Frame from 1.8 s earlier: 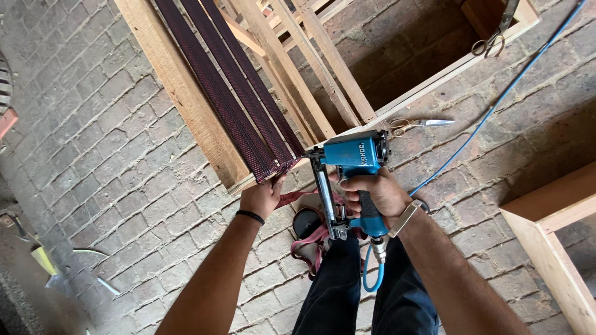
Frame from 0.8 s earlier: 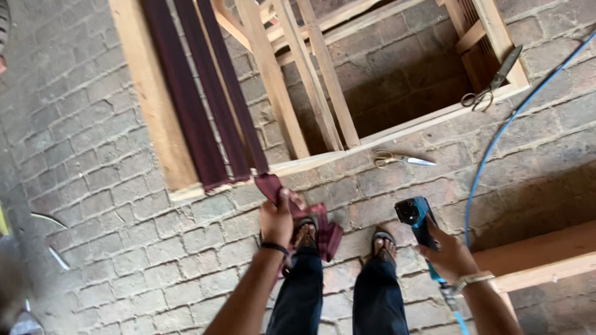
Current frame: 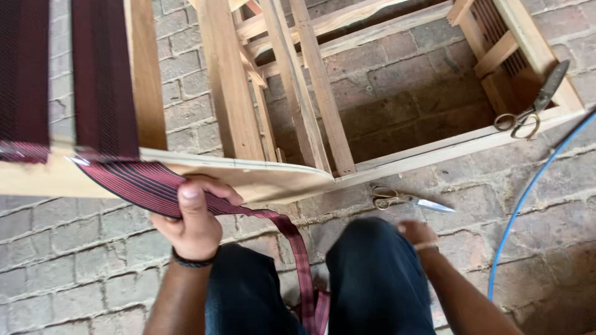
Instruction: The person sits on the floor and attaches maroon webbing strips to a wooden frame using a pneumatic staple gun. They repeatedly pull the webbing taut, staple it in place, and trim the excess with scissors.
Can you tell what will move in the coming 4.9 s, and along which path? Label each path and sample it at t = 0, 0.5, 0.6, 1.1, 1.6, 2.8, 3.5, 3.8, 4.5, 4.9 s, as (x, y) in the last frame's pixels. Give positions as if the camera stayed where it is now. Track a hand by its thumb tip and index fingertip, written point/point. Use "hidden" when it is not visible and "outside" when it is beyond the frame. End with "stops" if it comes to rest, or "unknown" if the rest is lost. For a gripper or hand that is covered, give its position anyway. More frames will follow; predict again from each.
blue pneumatic staple gun: (423, 259) (410, 250) stops
large scissors with dark blades: (535, 104) (542, 86) (553, 79) (507, 132) (315, 177) (277, 135) (475, 171) (480, 162) stops
brass-handled scissors with shiny blades: (410, 200) (410, 200) (410, 200) (410, 200) (410, 200) (410, 200) (410, 200) (410, 200) (415, 190) (422, 203)
maroon webbing strip: (210, 202) (233, 235) (234, 230) (236, 240) (167, 240) (221, 221) (313, 155) (310, 143) (311, 150) (308, 145)
left hand: (192, 191)/(222, 196) (203, 215)/(233, 217) (207, 205)/(235, 212) (206, 208)/(235, 220) (158, 218)/(170, 203) (229, 229)/(235, 242) (292, 155)/(294, 149) (293, 143)/(289, 149) (291, 149)/(292, 146) (284, 148)/(288, 144)
right hand: (394, 230)/(399, 224) (490, 113)/(528, 104) (499, 111)/(533, 105) (489, 131)/(491, 141) (358, 238)/(352, 219) (330, 194)/(336, 176) (459, 172)/(457, 190) (410, 187)/(423, 172) (397, 189)/(409, 176) (426, 190)/(431, 191)

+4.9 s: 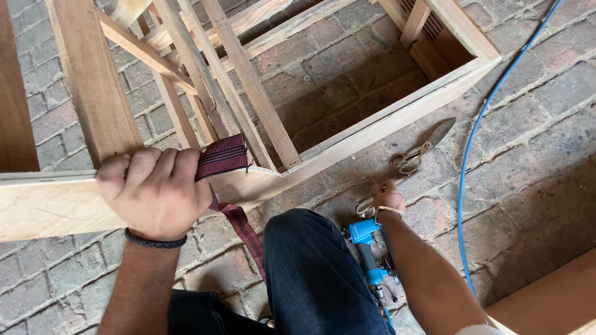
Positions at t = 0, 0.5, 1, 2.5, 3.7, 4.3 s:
blue pneumatic staple gun: (367, 247) (367, 247) (381, 218) hidden outside outside
brass-handled scissors with shiny blades: (377, 198) (437, 161) (437, 161) (437, 161) hidden hidden
maroon webbing strip: (216, 160) (220, 159) (213, 153) hidden outside outside
blue air hose: (480, 119) (480, 119) (480, 119) hidden outside outside
left hand: (186, 169)/(189, 164) (193, 168)/(191, 170) (188, 166)/(177, 168) unknown
right hand: (376, 184)/(382, 184) (364, 220)/(358, 212) (370, 228)/(394, 215) unknown

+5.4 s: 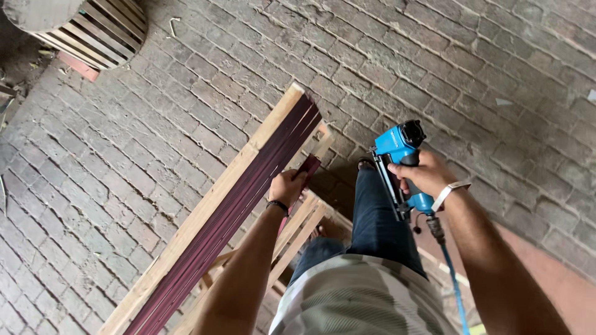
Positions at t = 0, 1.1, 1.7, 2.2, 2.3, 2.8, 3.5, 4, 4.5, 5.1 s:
blue pneumatic staple gun: (399, 158) (328, 117) (327, 118) (324, 118) (323, 117) (327, 120) (300, 156) (197, 224) (136, 299) outside
maroon webbing strip: (304, 172) (301, 134) (301, 135) (300, 137) (300, 137) (297, 152) (267, 231) (184, 317) outside outside
blue air hose: (456, 288) (379, 165) (376, 163) (376, 163) (374, 161) (378, 165) (377, 189) (280, 255) (224, 298) outside
left hand: (303, 173)/(302, 179) (303, 131)/(300, 139) (303, 132)/(300, 139) (301, 135)/(299, 141) (301, 137)/(298, 144) (302, 155)/(293, 164) (270, 241)/(260, 245) (180, 329)/(175, 331) outside outside
right hand: (390, 168)/(397, 172) (325, 120)/(326, 124) (324, 121)/(325, 123) (322, 120)/(323, 124) (321, 121)/(323, 123) (324, 122)/(324, 128) (302, 164)/(301, 165) (197, 235)/(199, 233) (140, 309)/(145, 307) outside

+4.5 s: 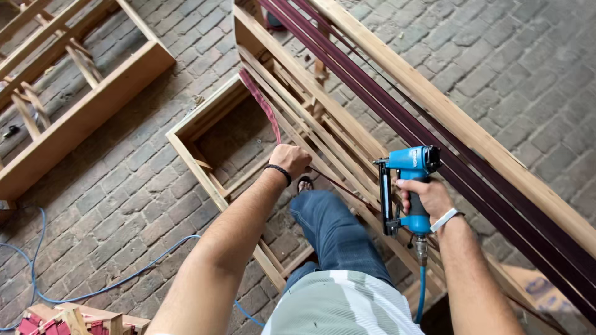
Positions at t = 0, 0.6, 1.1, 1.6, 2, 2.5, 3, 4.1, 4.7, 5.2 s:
blue pneumatic staple gun: (408, 177) (341, 130) (354, 157) (358, 195) (354, 247) (337, 223) (301, 166) (315, 129) (310, 112) (305, 108)
maroon webbing strip: (277, 138) (261, 122) (293, 161) (328, 175) (321, 182) (308, 143) (309, 125) (316, 110) (331, 119) (322, 109)
blue air hose: (421, 293) (364, 229) (325, 261) (280, 271) (262, 249) (261, 188) (205, 131) (240, 151) (246, 157) (241, 158)
left hand: (307, 172)/(300, 166) (278, 140)/(277, 142) (281, 165)/(287, 152) (314, 180)/(318, 166) (319, 185)/(320, 176) (308, 143)/(312, 137) (303, 124)/(306, 118) (314, 93)/(319, 96) (324, 120)/(324, 121) (316, 108)/(320, 112)
right hand: (398, 183)/(396, 184) (330, 137)/(338, 143) (341, 163)/(345, 169) (344, 191)/(348, 195) (347, 232)/(360, 235) (342, 217)/(332, 219) (304, 154)/(303, 158) (321, 116)/(323, 123) (316, 99)/(316, 103) (308, 98)/(310, 100)

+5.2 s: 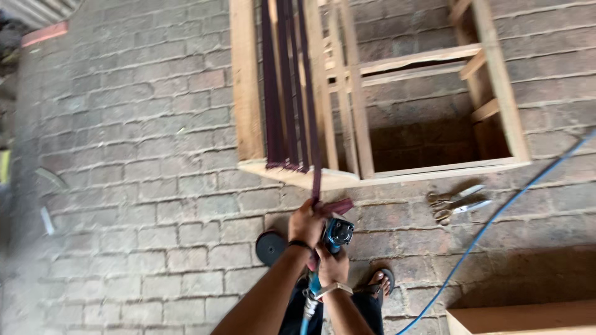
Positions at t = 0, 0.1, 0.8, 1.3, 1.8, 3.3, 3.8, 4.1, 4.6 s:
blue pneumatic staple gun: (335, 237) (381, 232) (491, 181) (359, 189) (348, 194) (342, 196) (420, 189) (433, 209) (412, 208)
maroon webbing strip: (316, 200) (317, 203) (314, 196) (309, 191) (301, 184) (302, 183) (289, 174) (278, 184) (281, 168)
blue air hose: (484, 228) (520, 208) (545, 199) (478, 183) (447, 181) (450, 176) (500, 163) (491, 180) (458, 184)
left hand: (320, 205)/(321, 202) (320, 204)/(322, 201) (318, 197)/(319, 202) (311, 196)/(308, 203) (298, 187)/(297, 187) (299, 183)/(297, 187) (296, 177)/(299, 190) (292, 178)/(297, 184) (281, 164)/(279, 169)
right hand: (322, 243)/(322, 244) (358, 234)/(359, 229) (448, 206)/(465, 190) (338, 215)/(339, 210) (325, 214)/(323, 203) (319, 217)/(319, 206) (387, 227)/(405, 211) (405, 233)/(417, 228) (404, 211)/(418, 215)

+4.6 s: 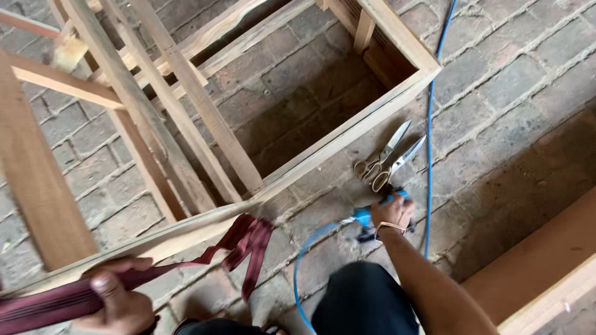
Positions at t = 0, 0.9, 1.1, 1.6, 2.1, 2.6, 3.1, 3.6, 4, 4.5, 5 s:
blue pneumatic staple gun: (384, 212) outside outside outside outside outside outside outside (425, 289) (421, 284) outside
brass-handled scissors with shiny blades: (396, 166) (366, 167) (295, 209) (252, 313) (229, 242) (193, 263) (265, 202) (439, 168) (435, 173) stops
maroon webbing strip: (121, 282) (170, 306) (188, 292) (186, 321) outside outside (186, 328) (267, 222) (259, 209) (273, 212) (296, 237)
blue air hose: (429, 149) (481, 172) (481, 172) (481, 172) (481, 172) (481, 172) (481, 172) (481, 172) (481, 172) (481, 172) (501, 147)
left hand: (102, 284)/(128, 278) (178, 295)/(192, 288) (201, 280)/(218, 271) (214, 314)/(225, 318) outside outside outside/(210, 326) (264, 233)/(248, 241) (254, 221)/(244, 236) (265, 223)/(258, 238) (276, 232)/(275, 235)
right hand: (377, 201)/(396, 198) (353, 189)/(357, 183) (309, 241)/(310, 225) (309, 323)/(291, 320) (278, 248)/(276, 230) (248, 260)/(252, 237) (296, 230)/(298, 219) (417, 168)/(417, 175) (389, 194)/(387, 196) (379, 205)/(392, 219) (425, 196)/(427, 200)

